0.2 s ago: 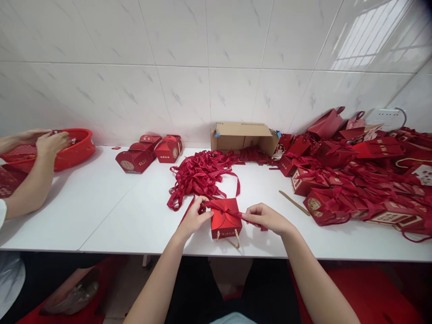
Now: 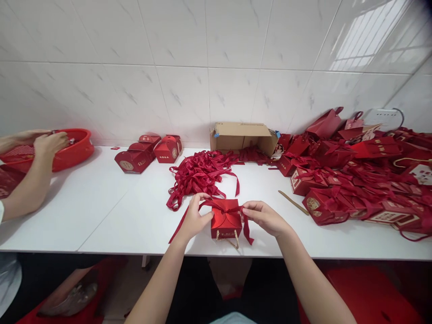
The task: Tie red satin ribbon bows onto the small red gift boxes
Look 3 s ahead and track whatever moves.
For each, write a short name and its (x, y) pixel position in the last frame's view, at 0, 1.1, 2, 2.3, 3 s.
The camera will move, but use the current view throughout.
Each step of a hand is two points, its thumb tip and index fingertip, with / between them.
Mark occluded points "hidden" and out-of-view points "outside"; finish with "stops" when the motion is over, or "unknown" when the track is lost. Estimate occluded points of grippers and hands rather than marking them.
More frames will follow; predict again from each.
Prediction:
left hand: (212, 211)/(211, 199) (225, 207)/(227, 201) (215, 201)/(211, 211) (213, 200)/(211, 209) (214, 208)/(220, 207)
right hand: (243, 211)/(243, 217) (231, 208)/(225, 207) (236, 211)/(227, 214) (235, 210)/(226, 213) (230, 207)/(224, 205)

